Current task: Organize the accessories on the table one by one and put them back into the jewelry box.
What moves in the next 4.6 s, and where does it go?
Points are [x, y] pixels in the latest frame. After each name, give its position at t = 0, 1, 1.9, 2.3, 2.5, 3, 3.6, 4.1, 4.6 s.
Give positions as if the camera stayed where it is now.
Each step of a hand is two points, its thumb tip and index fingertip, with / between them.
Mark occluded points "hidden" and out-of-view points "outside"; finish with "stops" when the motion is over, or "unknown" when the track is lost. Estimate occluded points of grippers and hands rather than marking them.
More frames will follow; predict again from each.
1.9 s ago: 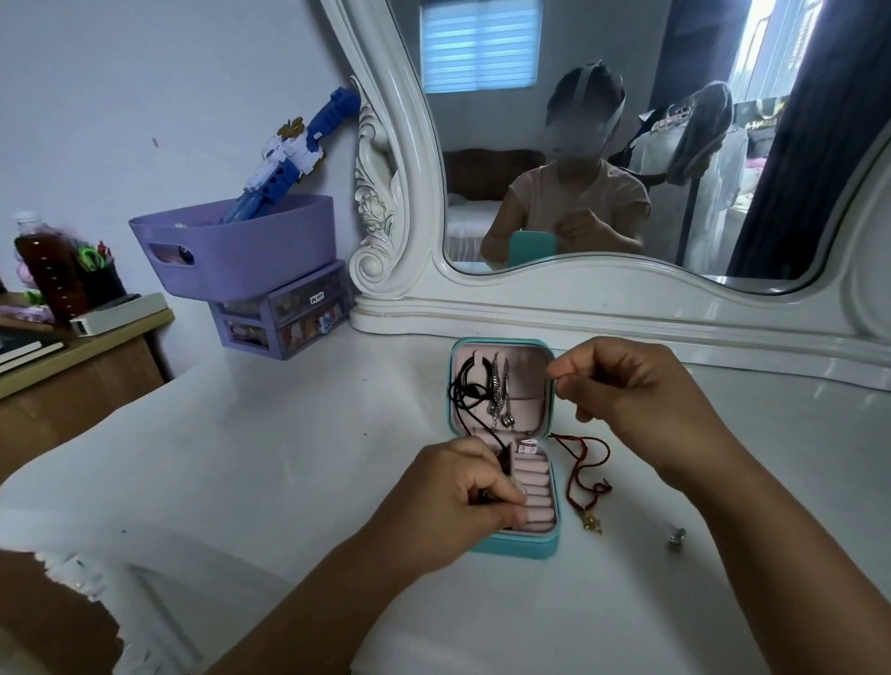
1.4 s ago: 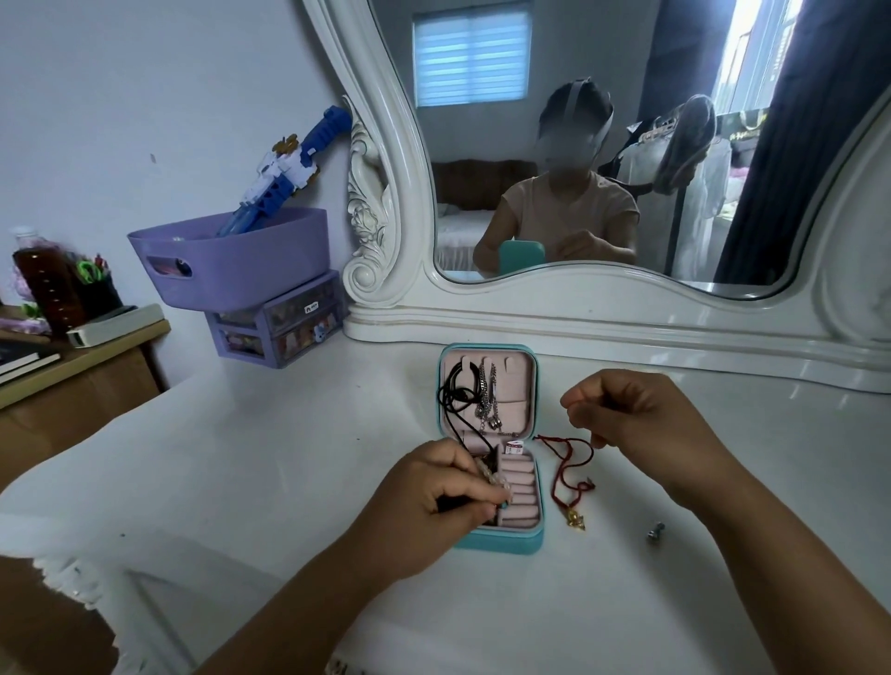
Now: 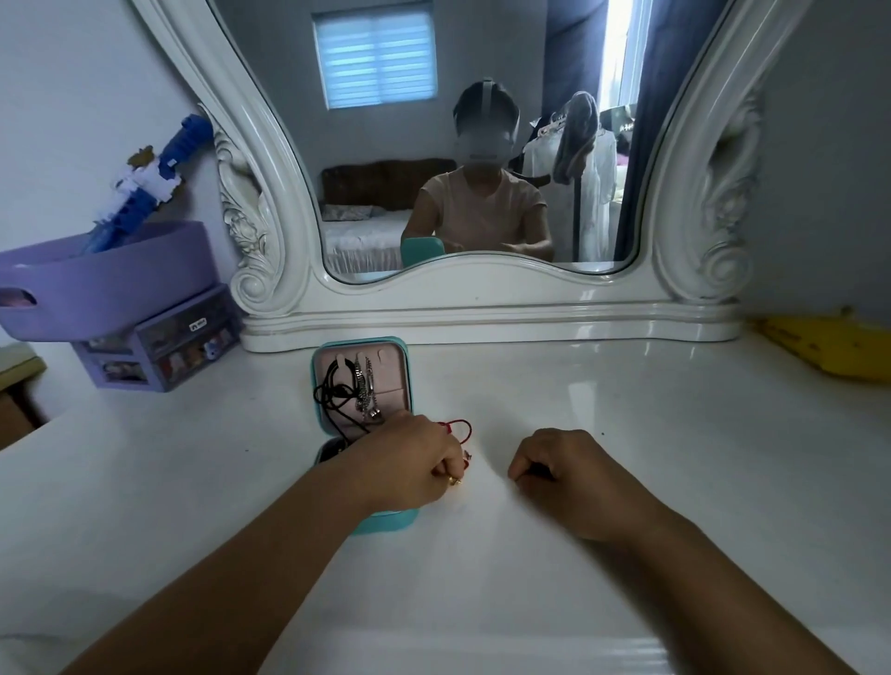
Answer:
red cord with gold pendant: [458, 448] [595, 376] [702, 427] stops
small dark stud pin: hidden hidden [469, 456] [469, 456] [469, 456] [593, 454] [762, 453] [763, 483] [763, 483]
left hand: [450, 470]/[467, 469] [583, 358]/[597, 353] [623, 413]/[639, 408] [476, 401]/[500, 398] [436, 398]/[461, 389] [443, 407]/[464, 399] [474, 425]/[482, 432] [464, 413]/[466, 421] [298, 393]/[301, 387]
right hand: [533, 470]/[510, 482] [677, 405]/[666, 407] [764, 433]/[747, 420] [549, 434]/[545, 430] [475, 447]/[474, 443] [495, 434]/[488, 442] [770, 453]/[767, 466] [720, 362]/[713, 364] [388, 398]/[393, 379]

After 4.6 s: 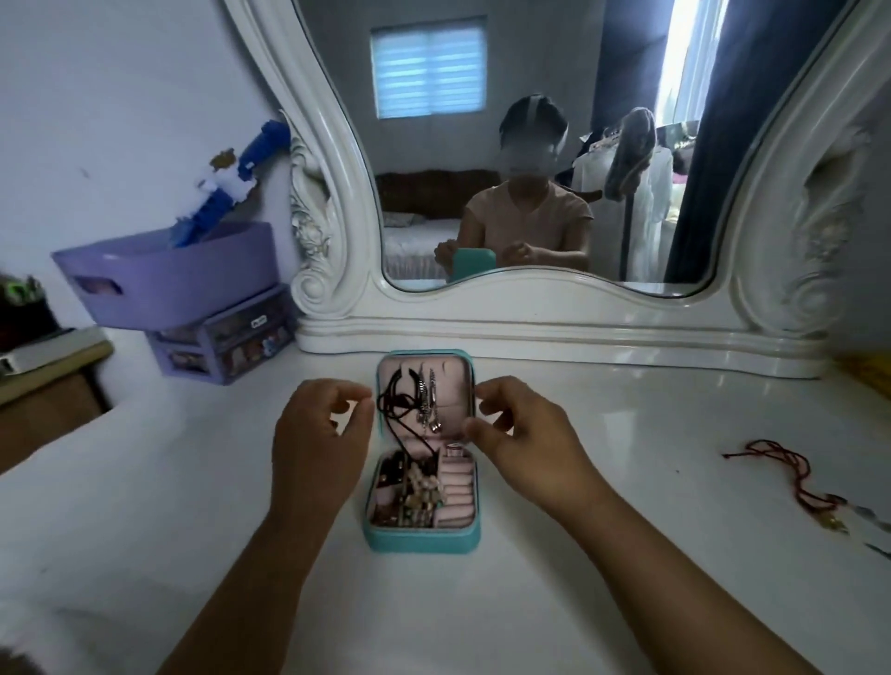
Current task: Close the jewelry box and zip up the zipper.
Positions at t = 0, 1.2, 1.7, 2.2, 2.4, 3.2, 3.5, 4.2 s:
teal jewelry box: [425, 454] [424, 489] [557, 487] [555, 491] [558, 509] [553, 502] [538, 471] [542, 443]
left hand: [367, 401]/[371, 394] [416, 557]/[426, 437] [532, 538]/[554, 426] [539, 544]/[562, 432] [528, 566]/[566, 447] [532, 565]/[562, 446] [528, 534]/[539, 424] [541, 506]/[535, 401]
right hand: [460, 414]/[464, 394] [437, 466]/[447, 417] [604, 449]/[559, 439] [603, 456]/[593, 466] [613, 474]/[604, 472] [616, 475]/[606, 467] [612, 474]/[603, 466] [580, 411]/[570, 407]

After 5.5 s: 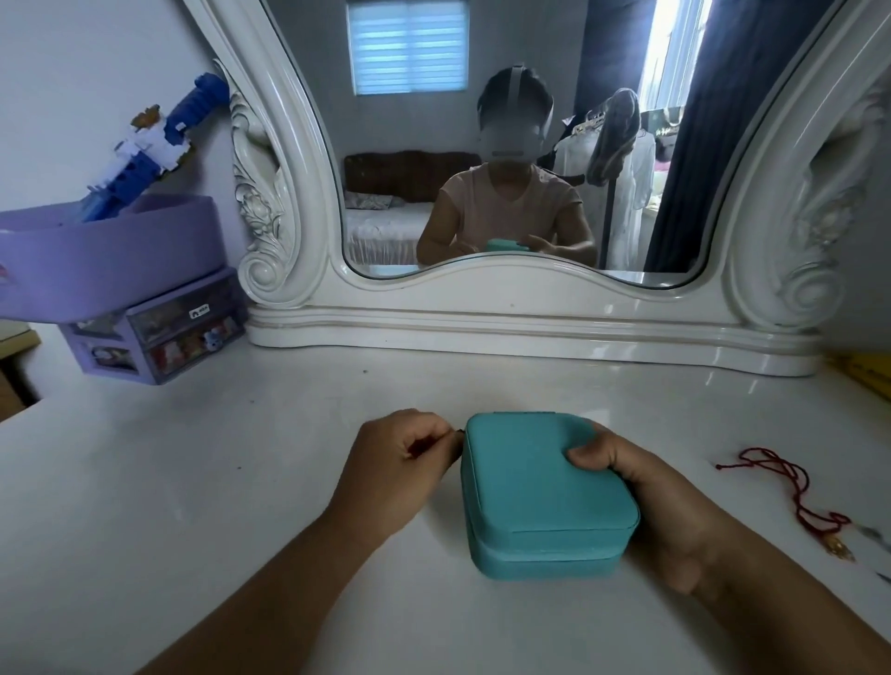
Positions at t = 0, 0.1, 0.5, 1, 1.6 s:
teal jewelry box: [547, 493] [550, 495] [528, 473] [512, 454] [498, 416]
left hand: [461, 435]/[449, 460] [465, 434]/[461, 456] [522, 539]/[510, 400] [508, 514]/[493, 400] [449, 443]/[461, 434]
right hand: [579, 468]/[524, 442] [580, 472]/[521, 440] [548, 440]/[525, 421] [520, 533]/[537, 388] [560, 459]/[543, 449]

